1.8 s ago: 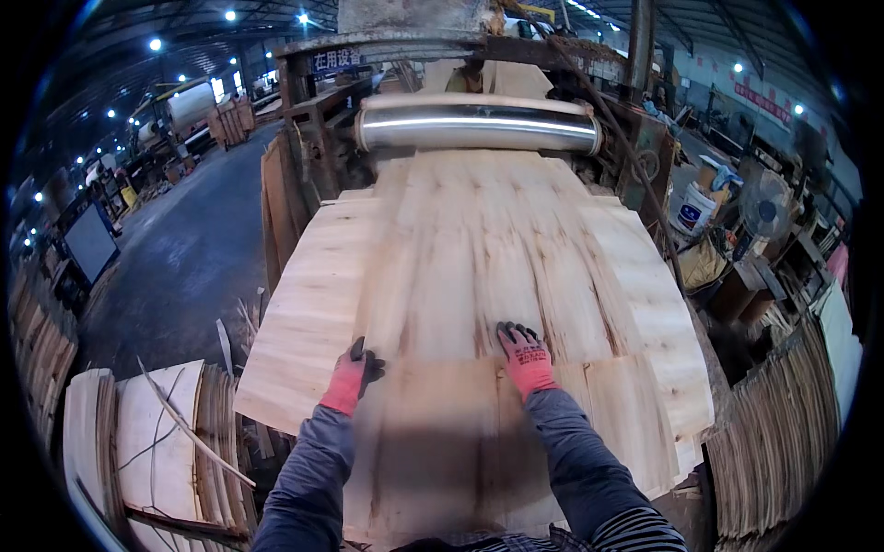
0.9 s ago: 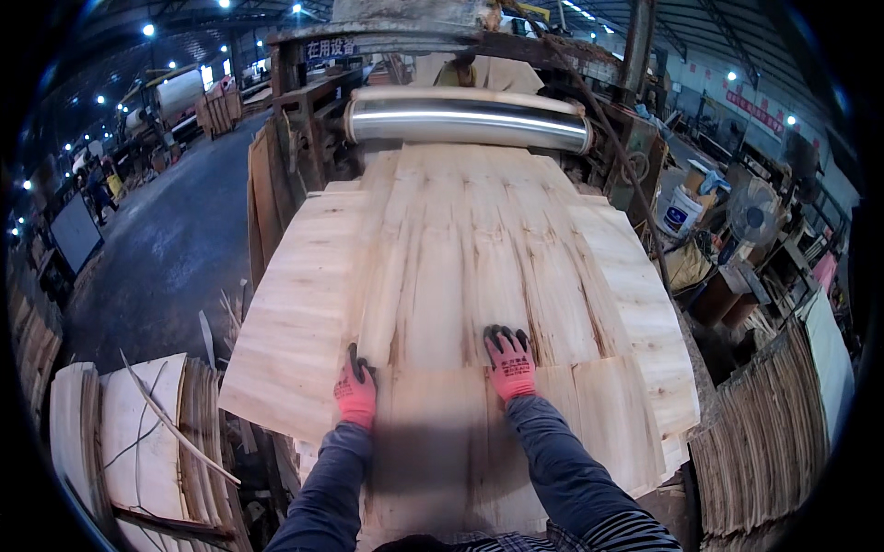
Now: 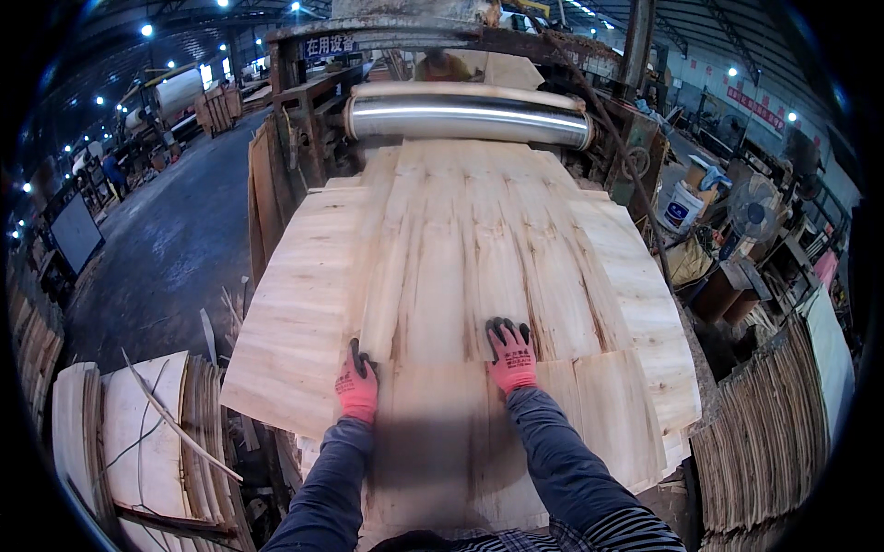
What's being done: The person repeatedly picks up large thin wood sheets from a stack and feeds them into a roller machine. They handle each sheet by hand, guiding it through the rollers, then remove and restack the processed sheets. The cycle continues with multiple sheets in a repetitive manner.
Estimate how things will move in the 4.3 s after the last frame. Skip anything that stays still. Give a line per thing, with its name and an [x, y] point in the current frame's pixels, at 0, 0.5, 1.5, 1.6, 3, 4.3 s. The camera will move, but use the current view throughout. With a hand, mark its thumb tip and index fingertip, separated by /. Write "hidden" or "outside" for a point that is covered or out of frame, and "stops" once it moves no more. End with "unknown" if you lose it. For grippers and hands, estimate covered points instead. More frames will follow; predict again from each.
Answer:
brown-streaked veneer sheet: [479, 241] [478, 240] [453, 176] [453, 176] hidden hidden
veneer sheet with small knots: [495, 432] [495, 432] [463, 339] [460, 351] [457, 249] hidden
pale veneer sheet with specks: hidden hidden hidden hidden [455, 420] [461, 331]
left hand: [364, 362]/[350, 343] [366, 363]/[352, 349] [351, 419]/[332, 391] [349, 462]/[324, 429] [337, 498]/[331, 480] [337, 496]/[322, 460]
right hand: [487, 363]/[491, 329] [490, 362]/[491, 329] [491, 435]/[491, 393] [519, 466]/[525, 424] [499, 348]/[497, 316] [556, 495]/[557, 466]

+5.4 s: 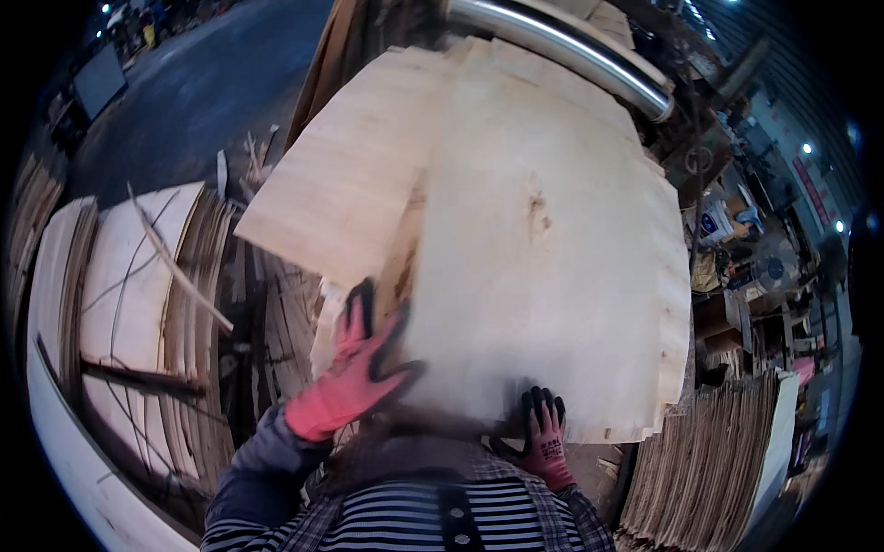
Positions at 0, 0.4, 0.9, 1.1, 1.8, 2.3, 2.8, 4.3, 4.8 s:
pale veneer sheet with one knot: [539, 235] [543, 200] [576, 119] [575, 99] hidden hidden hidden hidden hidden
veneer sheet with bark streaks: hidden hidden [551, 224] [551, 224] [545, 261] [579, 137] [567, 89] hidden hidden
veneer sheet with brown stripe: hidden hidden hidden hidden hidden [504, 327] [548, 228] [552, 103] hidden
veneer sheet with oval knots: hidden hidden hidden hidden hidden hidden hidden [516, 244] [572, 244]
left hand: [405, 369]/[396, 323] [382, 353]/[379, 311] [360, 352]/[348, 321] [362, 338]/[353, 307] [418, 407]/[436, 369] [351, 365]/[338, 343] [370, 361]/[365, 329] [360, 383]/[352, 347] [499, 481]/[501, 392]
right hand: [503, 445]/[528, 398] [566, 408]/[592, 376] [545, 209]/[561, 186] [508, 233]/[529, 203] [580, 470]/[606, 444] [561, 280]/[571, 245] [488, 343]/[506, 290] [505, 266]/[520, 230] [563, 437]/[589, 408]

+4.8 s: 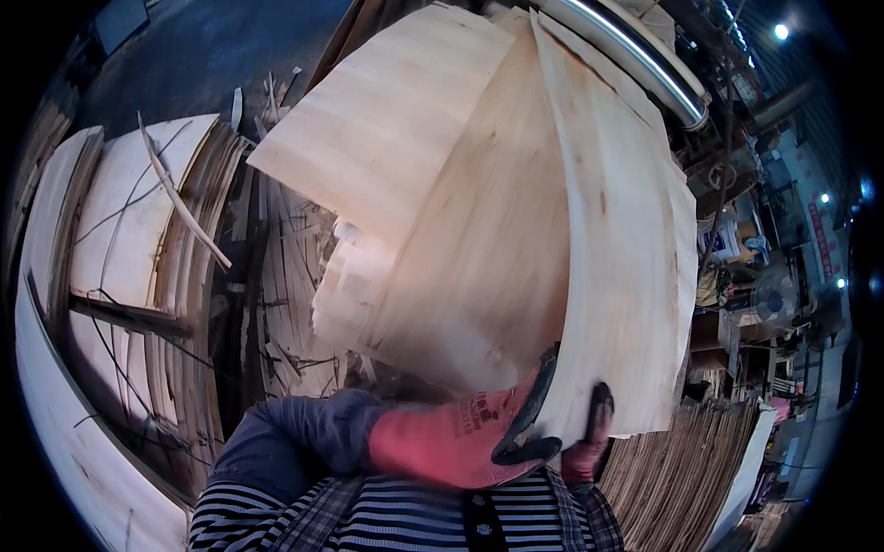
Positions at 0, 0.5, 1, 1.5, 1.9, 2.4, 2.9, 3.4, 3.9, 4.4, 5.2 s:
veneer sheet with oval knots: [615, 228] [580, 179] [608, 104] hidden hidden hidden hidden hidden hidden hidden hidden
veneer sheet with long bark scar: [483, 248] [483, 248] [483, 248] [615, 228] [578, 233] [630, 142] [623, 87] hidden hidden hidden hidden
bundle of veneer sheets: [83, 448] [83, 448] [83, 448] [83, 448] [83, 448] [83, 448] [83, 448] [83, 448] [110, 472] [103, 466] [161, 508]
left hand: [519, 461]/[539, 365] [386, 342]/[381, 303] [390, 331]/[384, 302] [537, 415]/[532, 362] [359, 349]/[374, 310] [348, 257]/[386, 259] [313, 388]/[327, 361] outside/[259, 544] outside unknown
right hand: [563, 423]/[593, 398] [565, 372]/[578, 330] [571, 199]/[593, 179] [564, 426]/[598, 399] [551, 457]/[561, 444] [566, 246]/[576, 215] [475, 194]/[491, 154] [266, 512]/[225, 480] [160, 471]/[166, 455] [150, 464]/[162, 457] [320, 507]/[322, 495]

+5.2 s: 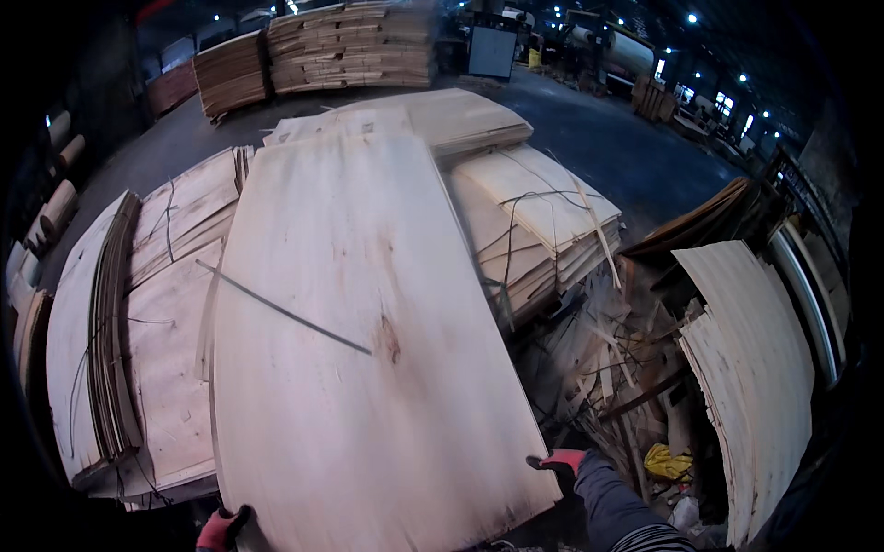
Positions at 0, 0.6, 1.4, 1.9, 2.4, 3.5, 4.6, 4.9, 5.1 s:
bundle of veneer sheets: [359, 324] [365, 319] [609, 325] [786, 346] [784, 358] [777, 361] [763, 373] stops
left hand: [242, 508]/[239, 505] [245, 482]/[242, 471] [451, 479]/[425, 456] [718, 324]/[705, 321] [701, 318]/[691, 294] [708, 351]/[716, 334] [739, 333]/[736, 336] [756, 318]/[756, 326] [746, 317]/[747, 321]
right hand: [536, 463]/[535, 461] [526, 399]/[524, 403] [706, 407]/[703, 413] [789, 437]/[784, 441] [764, 473]/[779, 473] [756, 465]/[776, 457] [734, 430]/[751, 419] [745, 438]/[762, 425] [769, 430]/[785, 411]

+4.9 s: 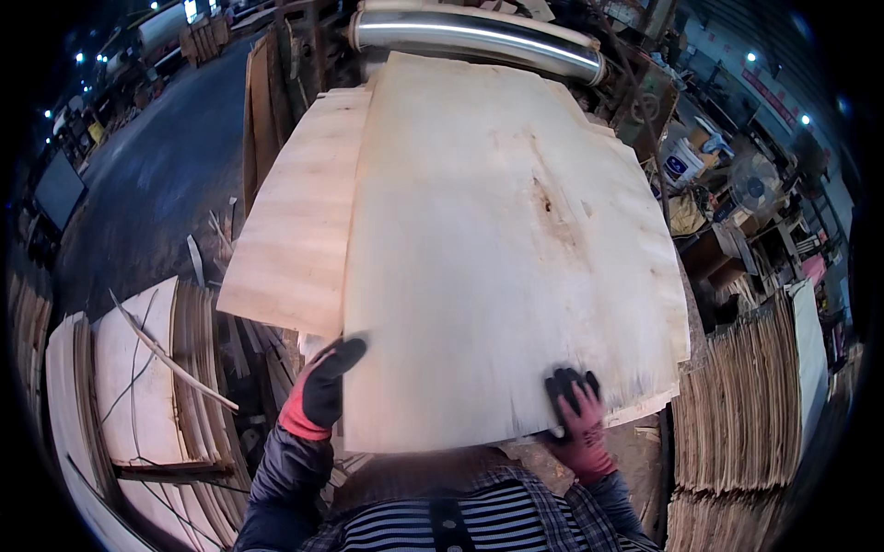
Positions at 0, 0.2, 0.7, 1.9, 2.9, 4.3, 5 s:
pale veneer sheet with brown blemish: [497, 235] [498, 212] [482, 148] [493, 151] [494, 149] hidden hidden
pale veneer sheet with brown blemish: hidden hidden [474, 333] [474, 333] [474, 333] [512, 235] [474, 127]
left hand: [352, 350]/[372, 335] [338, 347]/[353, 328] [365, 356]/[368, 341] [360, 352]/[366, 338] [359, 352]/[364, 335] [431, 401]/[452, 356] [405, 409]/[387, 364]
right hand: [539, 439]/[556, 395] [575, 395]/[585, 352] [500, 281]/[502, 247] [495, 274]/[502, 239] [495, 272]/[503, 238] [615, 414]/[632, 386] [518, 213]/[524, 187]

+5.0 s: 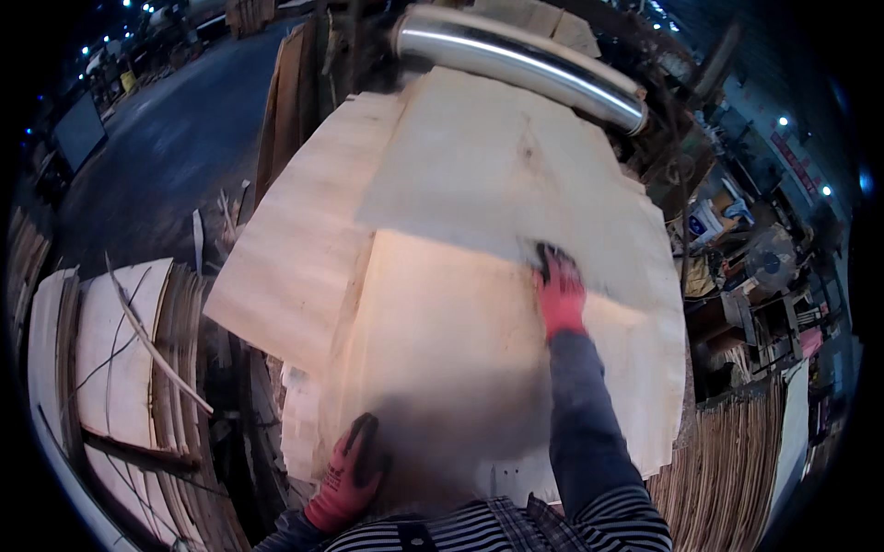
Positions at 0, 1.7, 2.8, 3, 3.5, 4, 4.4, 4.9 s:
pale veneer sheet with faint knot: [483, 338] [523, 164] hidden hidden hidden hidden hidden hidden
pale veneer sheet with reddish knot: hidden [486, 346] [472, 326] [474, 237] [480, 132] hidden hidden hidden
pale veneer sheet with mottled marks: hidden hidden hidden [458, 446] [463, 308] [546, 328] [464, 329] [511, 169]
left hand: [384, 467]/[372, 423] [348, 437]/[336, 406] [361, 475]/[339, 426] [370, 452]/[337, 410] [353, 441]/[328, 401] [470, 539]/[496, 496] [348, 464]/[352, 420] [376, 446]/[390, 425]
right hand: [537, 277]/[549, 250] [528, 262]/[543, 235] [556, 522]/[586, 489] [538, 403]/[560, 370] [493, 345]/[506, 305] [571, 508]/[604, 479] [552, 515]/[572, 484] [522, 245]/[537, 216]

